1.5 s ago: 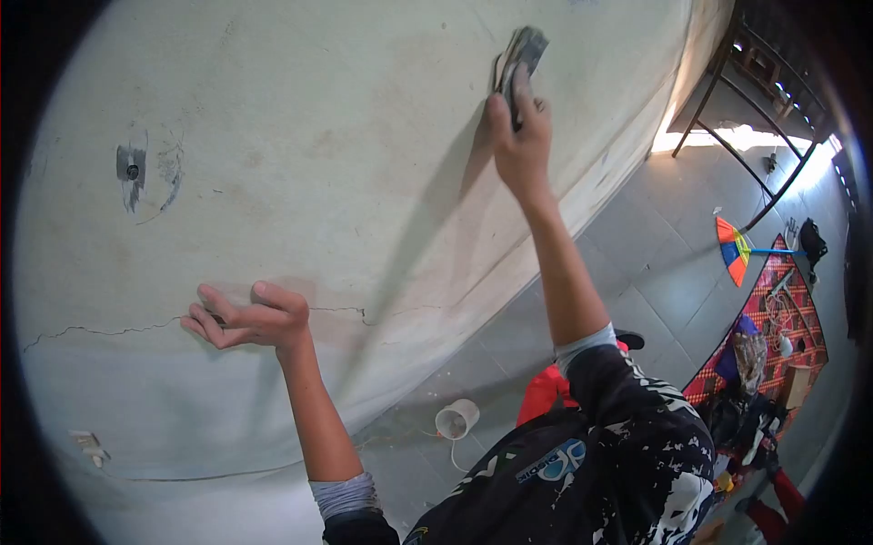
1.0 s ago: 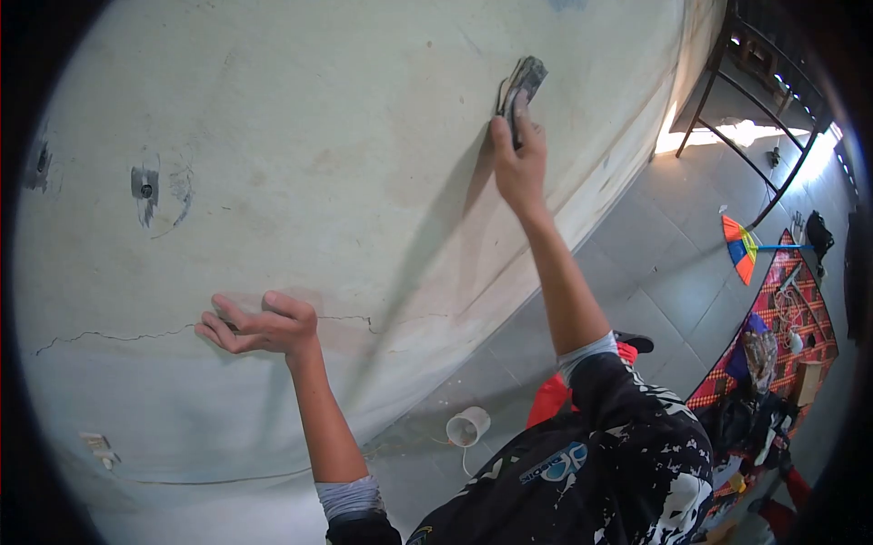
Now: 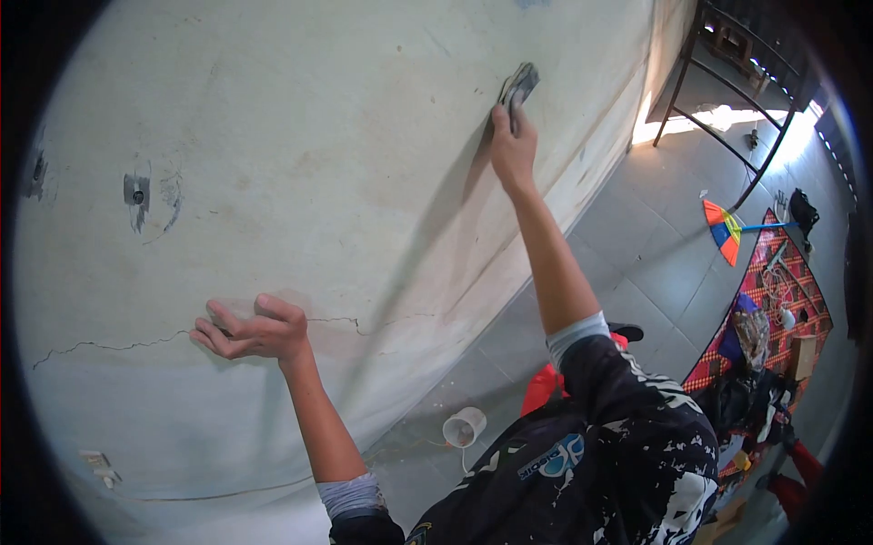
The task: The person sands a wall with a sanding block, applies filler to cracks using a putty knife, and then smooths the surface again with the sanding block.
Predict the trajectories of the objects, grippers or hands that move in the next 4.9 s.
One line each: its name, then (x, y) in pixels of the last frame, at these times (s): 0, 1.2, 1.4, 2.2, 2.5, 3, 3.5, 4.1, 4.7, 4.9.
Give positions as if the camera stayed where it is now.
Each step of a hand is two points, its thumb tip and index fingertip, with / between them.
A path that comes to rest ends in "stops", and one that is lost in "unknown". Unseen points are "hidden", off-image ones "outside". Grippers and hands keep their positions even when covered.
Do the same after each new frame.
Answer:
gray sanding block: (514, 95) (472, 151) (519, 102) (505, 119) (549, 78) (555, 59) (552, 55) (519, 54) (503, 21) (514, 126)
right hand: (491, 111)/(494, 105) (462, 159)/(479, 141) (507, 104)/(514, 98) (490, 131)/(497, 123) (539, 80)/(534, 86) (536, 65)/(537, 70) (538, 61)/(532, 65) (501, 73)/(516, 51) (493, 52)/(503, 16) (509, 149)/(514, 115)

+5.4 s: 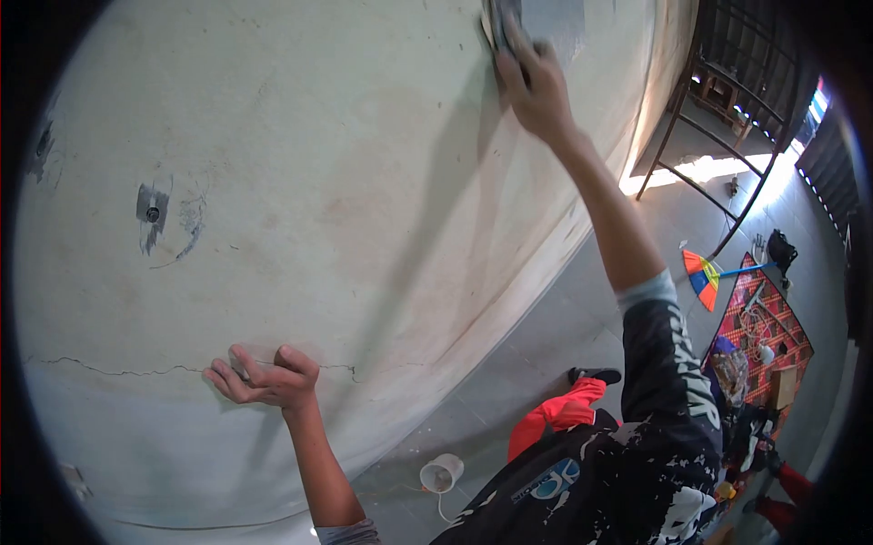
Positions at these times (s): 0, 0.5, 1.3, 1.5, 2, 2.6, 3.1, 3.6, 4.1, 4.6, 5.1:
gray sanding block: (505, 27) (514, 27) (500, 19) (514, 151) (493, 15) outside (468, 2) (468, 9) (457, 220) (476, 231) (510, 213)
right hand: (501, 56)/(506, 20) (503, 54)/(518, 18) (499, 57)/(503, 28) (509, 174)/(515, 140) (487, 48)/(494, 9) (475, 7)/(476, 2) (466, 49)/(470, 7) (455, 50)/(468, 9) (449, 250)/(458, 208) (461, 243)/(483, 217) (500, 221)/(506, 212)

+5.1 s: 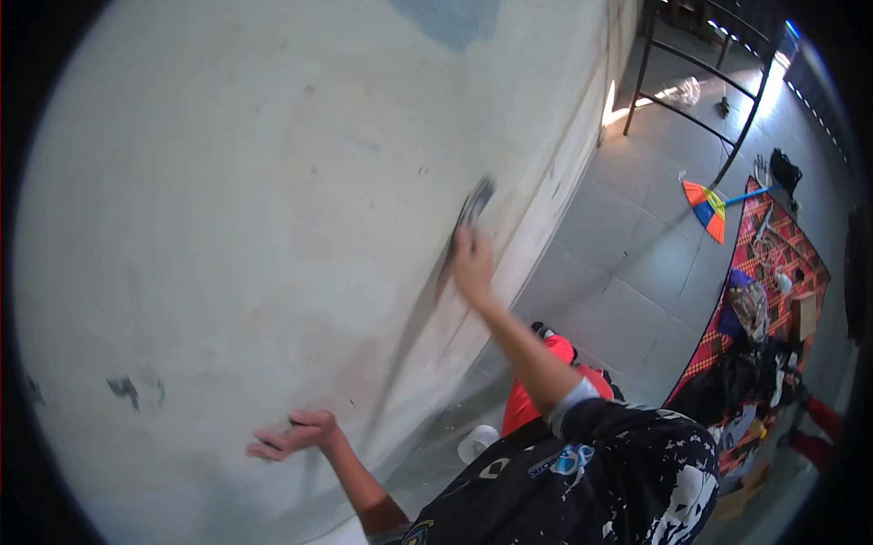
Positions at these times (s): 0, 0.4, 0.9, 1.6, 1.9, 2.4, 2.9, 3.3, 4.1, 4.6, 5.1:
gray sanding block: (472, 211) (524, 158) (508, 169) (489, 196) (517, 150) (516, 156) (517, 146) (540, 102) (566, 67) (561, 67) (548, 80)
left hand: (289, 409)/(254, 429) (342, 381)/(302, 410) (334, 378)/(313, 389) (348, 352)/(319, 384) (350, 351)/(327, 384) (355, 349)/(333, 382) (348, 355)/(321, 388) (354, 318)/(316, 345) (364, 280)/(297, 332) (366, 273)/(307, 323) (370, 270)/(314, 318)
right hand: (462, 225)/(469, 210) (518, 157)/(513, 166) (500, 172)/(497, 177) (482, 202)/(483, 204) (512, 152)/(507, 158) (509, 165)/(510, 164) (508, 154)/(510, 155) (533, 103)/(530, 110) (556, 73)/(547, 86) (557, 63)/(550, 74) (541, 82)/(537, 90)

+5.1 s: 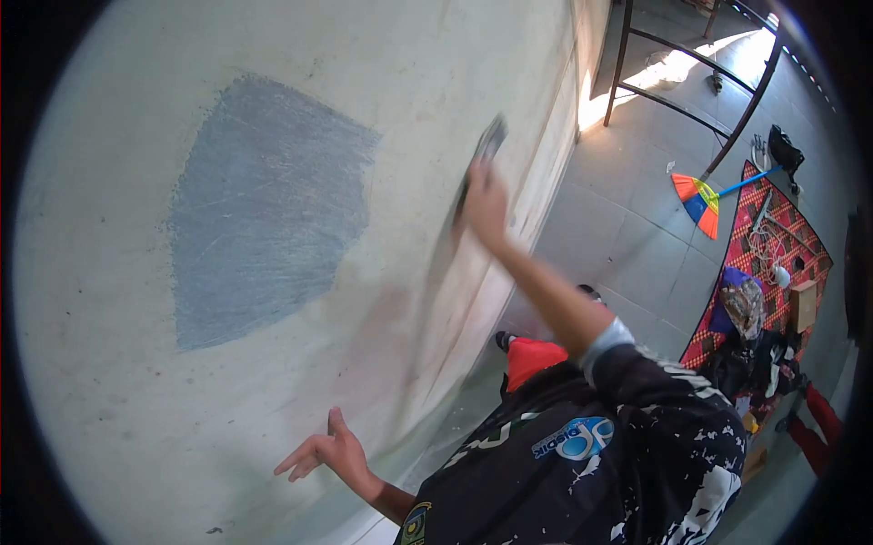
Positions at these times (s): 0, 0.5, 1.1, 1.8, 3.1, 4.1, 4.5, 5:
gray sanding block: (486, 151) (457, 198) (491, 134) (455, 202) (459, 168) (492, 70) (490, 60) (465, 100)
left hand: (333, 408)/(304, 440) (331, 407)/(307, 440) (334, 405)/(313, 437) (333, 409)/(312, 443) (339, 409)/(313, 440) (335, 408)/(314, 437) (338, 403)/(297, 446) (340, 402)/(289, 451)
right hand: (475, 164)/(475, 162) (445, 221)/(455, 200) (480, 143)/(477, 148) (443, 219)/(452, 193) (446, 198)/(454, 171) (472, 97)/(467, 105) (470, 88)/(472, 77) (449, 135)/(454, 119)

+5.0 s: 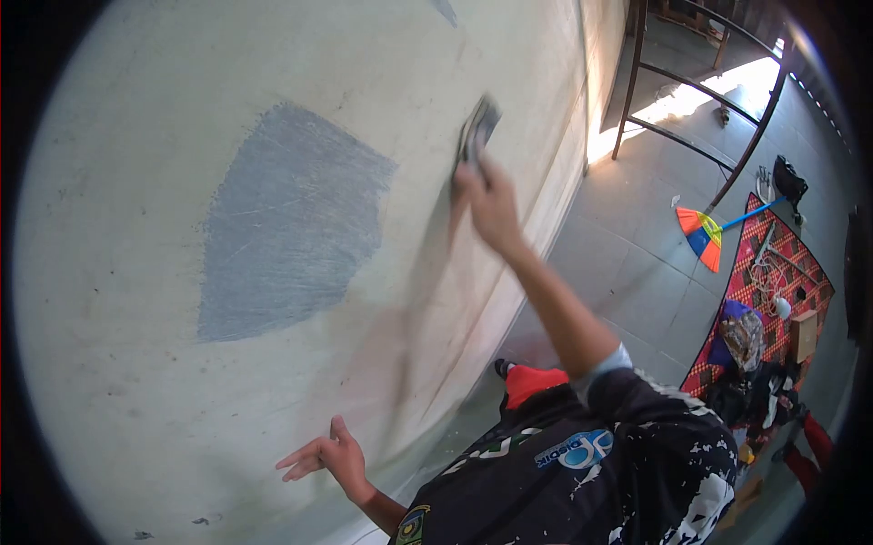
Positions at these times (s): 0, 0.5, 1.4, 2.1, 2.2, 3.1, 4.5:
gray sanding block: (476, 135) (451, 190) (446, 165) (456, 145) (440, 190) (424, 177) (353, 16)
left hand: (339, 410)/(285, 453) (340, 414)/(318, 436) (343, 405)/(291, 445) (338, 411)/(312, 438) (336, 416)/(310, 446) (342, 413)/(316, 437) (345, 414)/(318, 434)
right hand: (460, 167)/(465, 152) (433, 230)/(449, 186) (436, 205)/(449, 164) (439, 185)/(454, 148) (425, 230)/(444, 183) (410, 225)/(420, 169) (347, 98)/(358, 22)

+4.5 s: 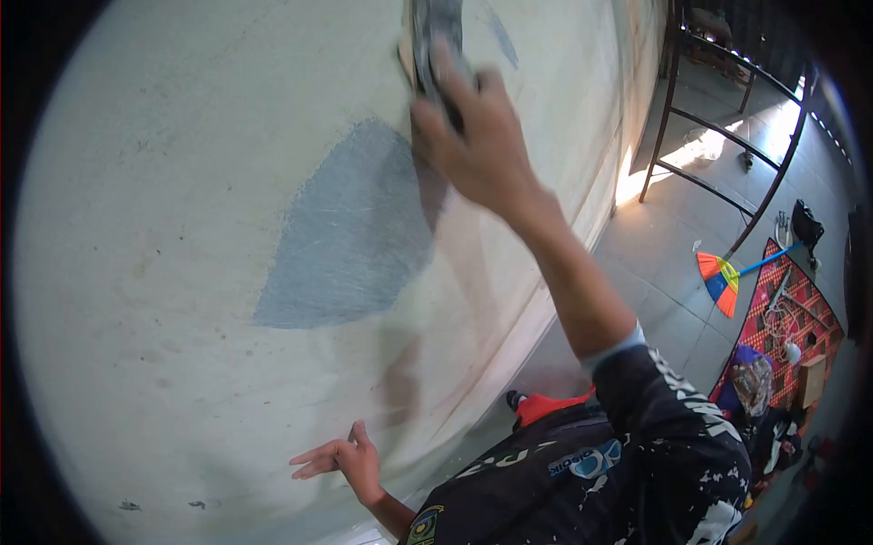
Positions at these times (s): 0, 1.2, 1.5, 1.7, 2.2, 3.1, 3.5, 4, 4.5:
gray sanding block: (436, 52) (459, 172) (481, 136) (507, 118) (543, 137) (489, 171) (509, 191) (478, 256) (485, 264)
left hand: (364, 422)/(332, 439) (360, 419)/(333, 439) (363, 417)/(320, 438) (365, 420)/(321, 444) (354, 423)/(322, 445) (336, 445)/(301, 457) (337, 452)/(307, 463) stops
right hand: (424, 125)/(440, 57) (452, 211)/(466, 158) (466, 185)/(484, 137) (494, 154)/(503, 125) (524, 156)/(518, 167) (462, 217)/(462, 209) (492, 215)/(485, 221) (463, 280)/(464, 266) (475, 286)/(466, 286)

